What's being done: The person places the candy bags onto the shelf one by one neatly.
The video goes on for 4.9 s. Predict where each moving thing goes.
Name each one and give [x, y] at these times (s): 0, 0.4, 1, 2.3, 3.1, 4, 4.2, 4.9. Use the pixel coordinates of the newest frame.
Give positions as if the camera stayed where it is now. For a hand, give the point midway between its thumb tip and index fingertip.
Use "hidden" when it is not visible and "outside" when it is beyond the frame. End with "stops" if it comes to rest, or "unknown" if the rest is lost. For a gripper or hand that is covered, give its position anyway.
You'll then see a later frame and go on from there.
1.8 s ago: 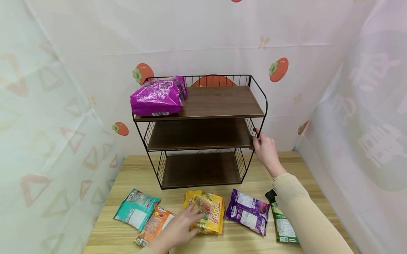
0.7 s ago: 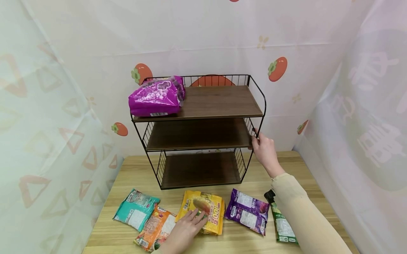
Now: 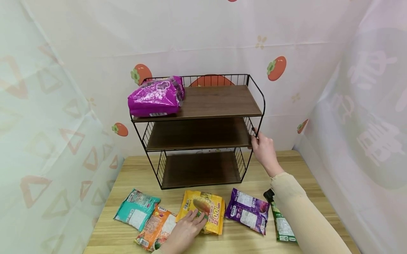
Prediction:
yellow mango candy bag: [202, 211] [203, 212] [204, 214] [200, 224] [196, 216] [190, 216] stops
left hand: [200, 224] [201, 226] [201, 224] [196, 211] [183, 203] [172, 206] [172, 203] [174, 206]

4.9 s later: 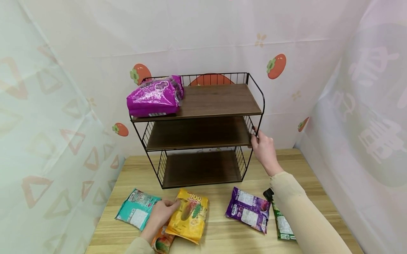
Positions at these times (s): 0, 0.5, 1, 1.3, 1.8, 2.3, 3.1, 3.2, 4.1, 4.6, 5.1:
yellow mango candy bag: [189, 215] [189, 215] [189, 216] [189, 216] [191, 216] [195, 215] [204, 202] [204, 200] [207, 185] [209, 175] [211, 166]
left hand: [175, 205] [177, 212] [175, 214] [173, 213] [180, 210] [186, 208] [193, 196] [192, 193] [193, 178] [194, 167] [194, 158]

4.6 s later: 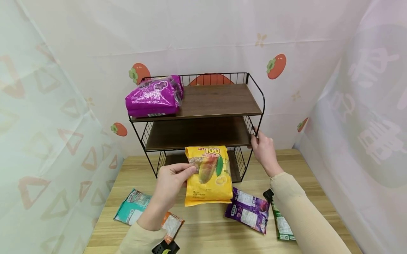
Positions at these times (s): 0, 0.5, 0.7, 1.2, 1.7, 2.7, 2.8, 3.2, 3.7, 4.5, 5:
yellow mango candy bag: [209, 176] [210, 167] [212, 164] [214, 157] [218, 148] [221, 129] [221, 128] [221, 122] [225, 116] [226, 106] [224, 102]
left hand: [193, 168] [193, 159] [194, 156] [195, 150] [197, 140] [200, 123] [200, 121] [201, 115] [205, 106] [204, 96] [201, 92]

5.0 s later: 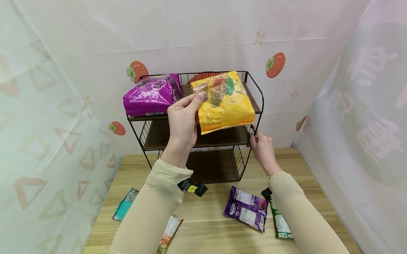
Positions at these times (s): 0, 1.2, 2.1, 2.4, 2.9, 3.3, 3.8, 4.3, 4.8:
left hand: [200, 91] [201, 90] [202, 89] [201, 83] [197, 81] [198, 87] [212, 98] [226, 107] [223, 107]

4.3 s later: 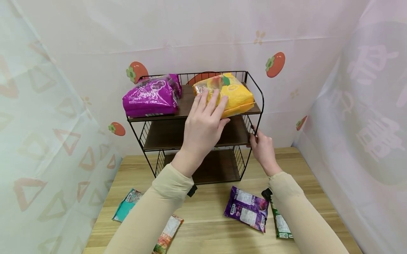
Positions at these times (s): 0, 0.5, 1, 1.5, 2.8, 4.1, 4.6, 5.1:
yellow mango candy bag: [225, 95] [224, 94] [227, 94] [229, 94] [234, 89] stops
left hand: [225, 107] [223, 107] [222, 106] [225, 105] [229, 101] [225, 111] [213, 125] [194, 141]

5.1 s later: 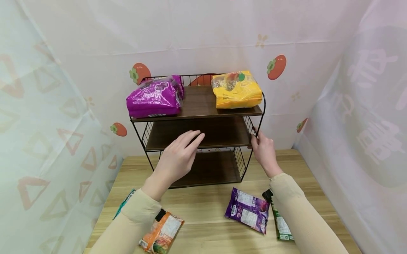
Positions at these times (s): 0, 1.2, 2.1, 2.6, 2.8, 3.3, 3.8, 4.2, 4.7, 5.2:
teal candy bag: [125, 204] [125, 204] [125, 204] [125, 204] [125, 204] [138, 208] [142, 207] stops
left hand: [196, 142] [160, 165] [148, 183] [148, 198] [150, 202] [152, 207] stops

